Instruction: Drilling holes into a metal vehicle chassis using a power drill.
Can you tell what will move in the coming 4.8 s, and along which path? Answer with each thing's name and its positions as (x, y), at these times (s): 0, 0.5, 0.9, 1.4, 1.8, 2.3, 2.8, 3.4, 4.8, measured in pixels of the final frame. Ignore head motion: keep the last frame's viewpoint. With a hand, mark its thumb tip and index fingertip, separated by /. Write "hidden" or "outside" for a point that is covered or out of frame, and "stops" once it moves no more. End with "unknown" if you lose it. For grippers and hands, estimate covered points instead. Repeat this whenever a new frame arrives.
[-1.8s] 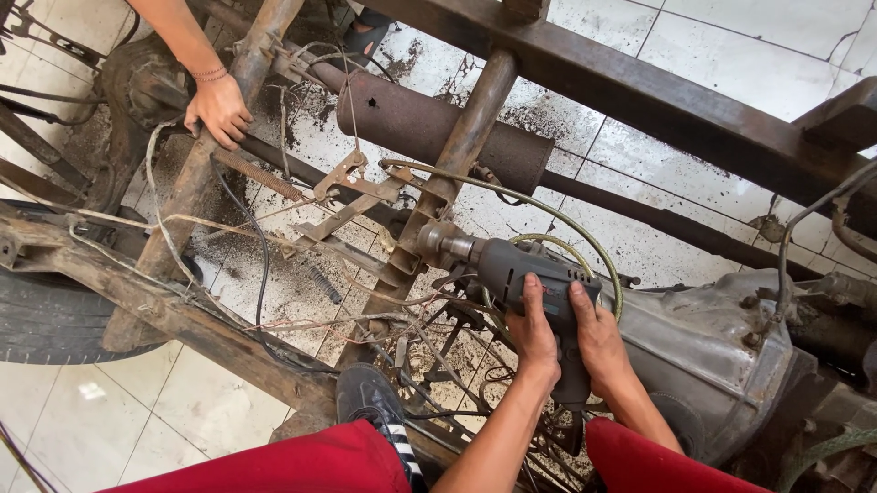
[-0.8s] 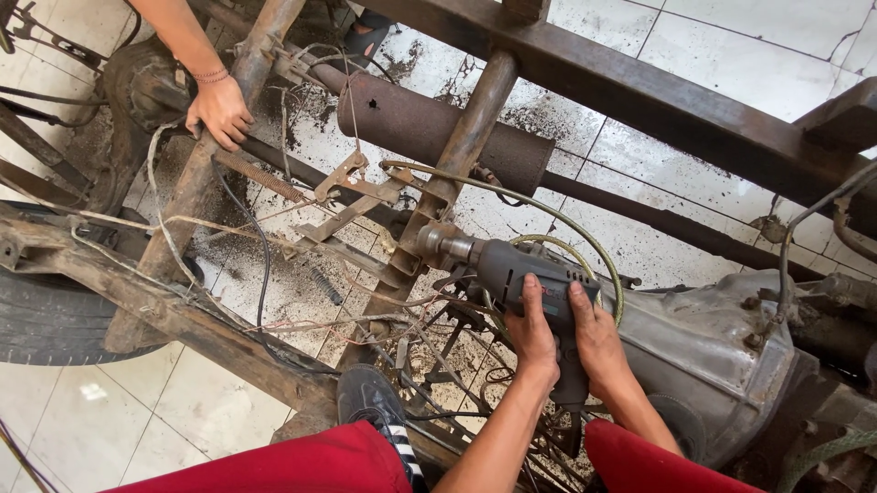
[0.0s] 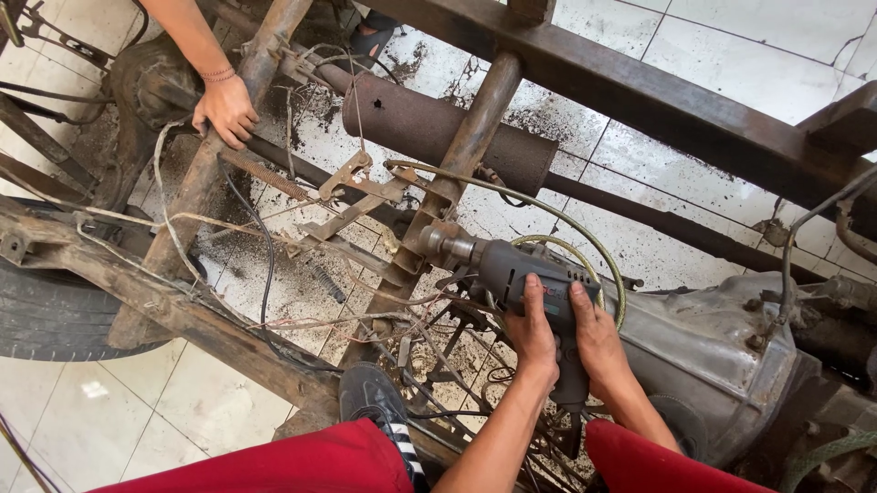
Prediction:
dark gray Bosch power drill: (532, 282) (531, 277) (525, 286) (544, 279) (562, 265) (577, 158) (466, 118) (456, 137) (504, 105)
left hand: (531, 282)/(534, 277) (530, 275)/(533, 275) (524, 285)/(517, 282) (544, 278)/(555, 281) (552, 265)/(568, 265) (552, 153)/(597, 162) (423, 120)/(509, 110) (424, 129)/(491, 129) (477, 95)/(536, 108)
right hand: (578, 288)/(556, 315) (580, 285)/(556, 309) (571, 290)/(549, 313) (594, 286)/(567, 307) (598, 287)/(583, 303) (564, 197)/(594, 190) (445, 148)/(494, 135) (433, 166)/(468, 149) (492, 139)/(517, 116)

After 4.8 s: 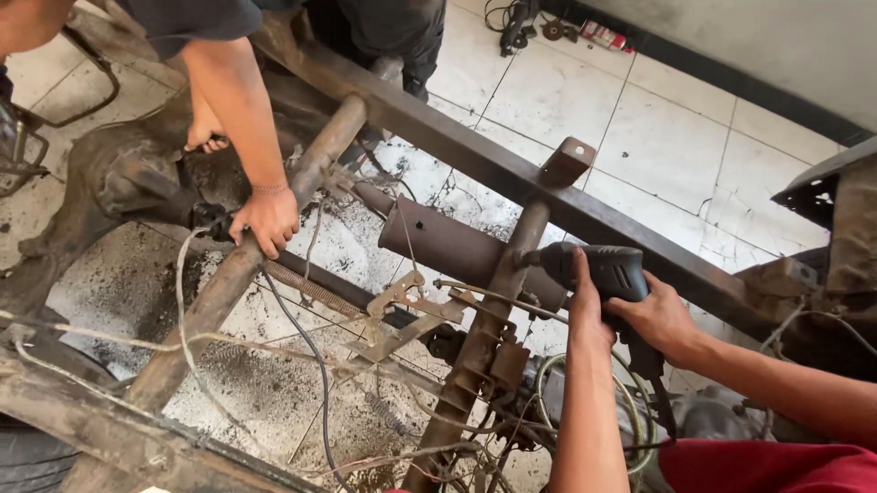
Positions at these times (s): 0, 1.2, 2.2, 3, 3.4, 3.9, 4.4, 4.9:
dark gray Bosch power drill: (600, 271) (631, 263) (576, 279) (586, 279) (573, 289) (575, 294) (571, 288) (566, 292)
yellow-green hose: (541, 312) (521, 303) (527, 366) (464, 374) stops
left hand: (574, 257)/(607, 270) (580, 334)/(567, 302) (431, 419)/(437, 399) (572, 273)/(601, 288) (567, 282)/(590, 291) (574, 288)/(587, 300) (576, 280)/(585, 295) (566, 285)/(580, 298)
right hand: (609, 306)/(618, 286) (640, 292)/(646, 284) (584, 303)/(596, 277) (594, 302)/(602, 289) (585, 314)/(592, 293) (591, 322)/(594, 313) (589, 313)/(594, 304) (581, 315)/(582, 304)

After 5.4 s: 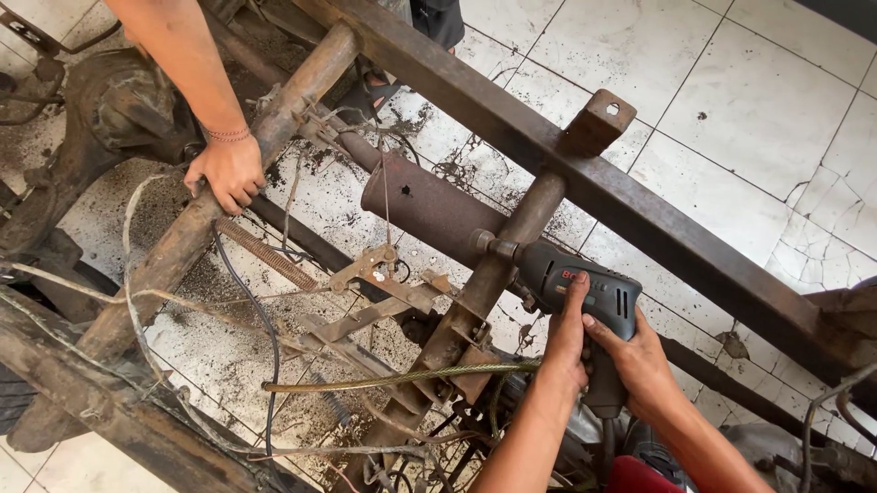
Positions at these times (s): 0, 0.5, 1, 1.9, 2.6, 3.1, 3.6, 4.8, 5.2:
dark gray Bosch power drill: (580, 285) (624, 263) (621, 270) (617, 288) (609, 297) (606, 285) (593, 293) (583, 311) (584, 303)
left hand: (580, 279)/(595, 288) (633, 259)/(633, 273) (635, 264)/(632, 273) (628, 282)/(632, 299) (620, 291)/(621, 301) (615, 280)/(620, 290) (603, 288)/(611, 300) (583, 306)/(585, 322) (585, 297)/(591, 309)
right hand: (588, 321)/(597, 306) (626, 298)/(632, 291) (635, 306)/(634, 301) (633, 324)/(632, 316) (628, 333)/(626, 322) (620, 322)/(625, 311) (613, 330)/(615, 319) (606, 335)/(602, 325) (606, 327)/(604, 314)

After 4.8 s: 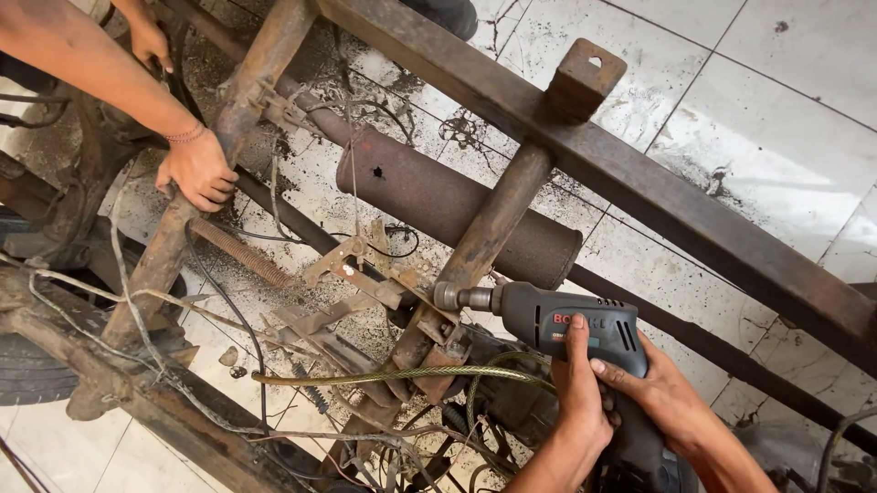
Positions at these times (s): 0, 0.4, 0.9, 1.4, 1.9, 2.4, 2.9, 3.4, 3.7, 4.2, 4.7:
dark gray Bosch power drill: (575, 325) (576, 316) (577, 323) (576, 330) (579, 319) (618, 307) (581, 297) (545, 321) (501, 335) (476, 344) (476, 340)
left hand: (572, 322)/(584, 330) (573, 314)/(589, 318) (575, 322)/(594, 327) (565, 325)/(595, 334) (560, 313)/(601, 315) (581, 306)/(631, 306) (545, 292)/(606, 280) (494, 322)/(568, 300) (462, 333)/(537, 313) (432, 342)/(501, 319) (437, 339)/(511, 320)
right hand: (592, 363)/(598, 341) (593, 353)/(601, 328) (593, 362)/(602, 339) (613, 338)/(603, 341) (600, 361)/(616, 338) (653, 355)/(673, 325) (614, 350)/(644, 311) (582, 375)/(622, 323) (508, 399)/(549, 327) (464, 404)/(509, 318) (468, 410)/(505, 314)

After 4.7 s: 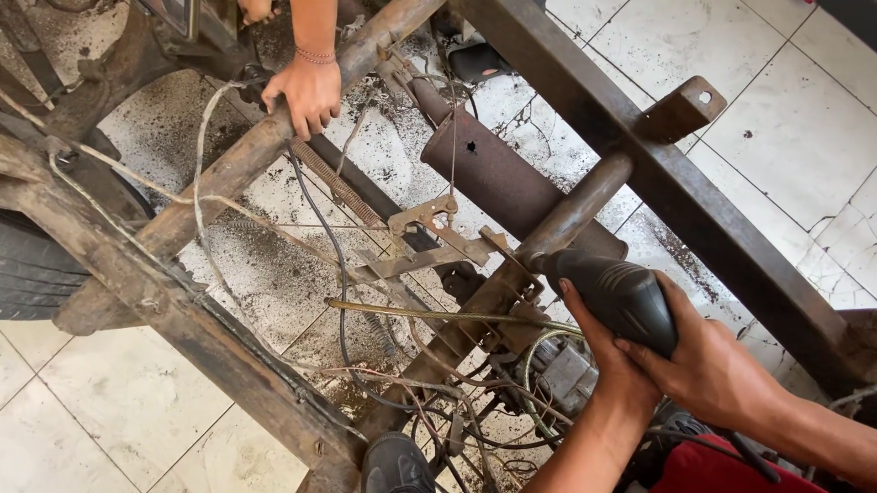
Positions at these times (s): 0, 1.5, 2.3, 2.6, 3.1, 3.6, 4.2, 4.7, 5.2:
dark gray Bosch power drill: (614, 293) (634, 317) (628, 300) (623, 300) (626, 299) (619, 297) (625, 290) (614, 280) (602, 271)
left hand: (561, 294)/(640, 282) (580, 320)/(658, 310) (575, 306)/(659, 299) (571, 307)/(655, 298) (571, 306)/(655, 295) (564, 302)/(643, 293) (566, 296)/(650, 281) (558, 288)/(640, 271) (546, 274)/(620, 257)
right hand: (618, 347)/(651, 271) (646, 367)/(677, 298) (639, 345)/(659, 278) (638, 346)/(660, 278) (637, 342)/(652, 275) (628, 338)/(648, 273) (634, 333)/(660, 261) (629, 329)/(650, 252) (614, 316)/(634, 242)

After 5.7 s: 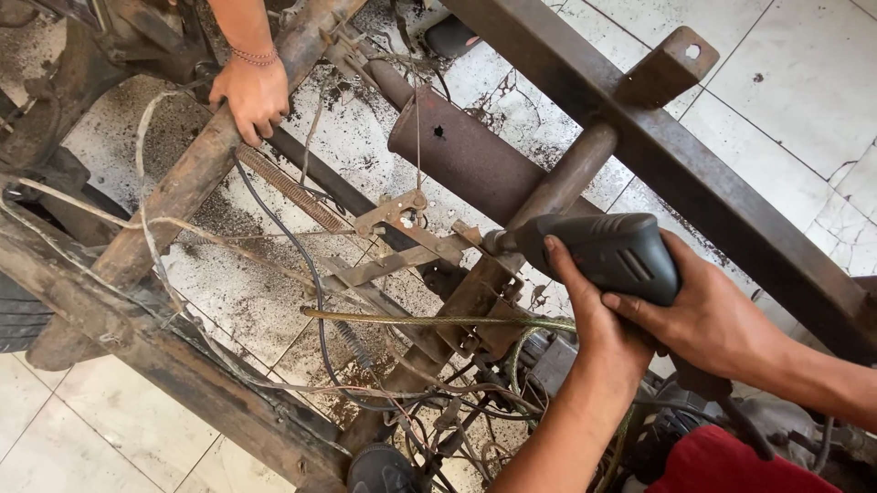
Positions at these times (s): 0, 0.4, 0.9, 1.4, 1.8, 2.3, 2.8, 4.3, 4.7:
dark gray Bosch power drill: (606, 255) (618, 254) (617, 255) (648, 248) (652, 228) (676, 225) (685, 241) (673, 239) (696, 280)
left hand: (548, 256)/(622, 237) (561, 250)/(624, 239) (566, 256)/(635, 238) (593, 246)/(634, 251) (584, 245)/(561, 253) (466, 260)/(449, 218) (461, 232)/(446, 223) (661, 251)/(692, 270) (635, 250)/(711, 261)
right hand: (605, 305)/(625, 233) (620, 302)/(640, 255) (643, 309)/(657, 262) (686, 282)/(692, 278) (690, 253)/(692, 257) (695, 263)/(718, 250) (711, 287)/(731, 264) (713, 298)/(729, 239) (718, 345)/(748, 253)

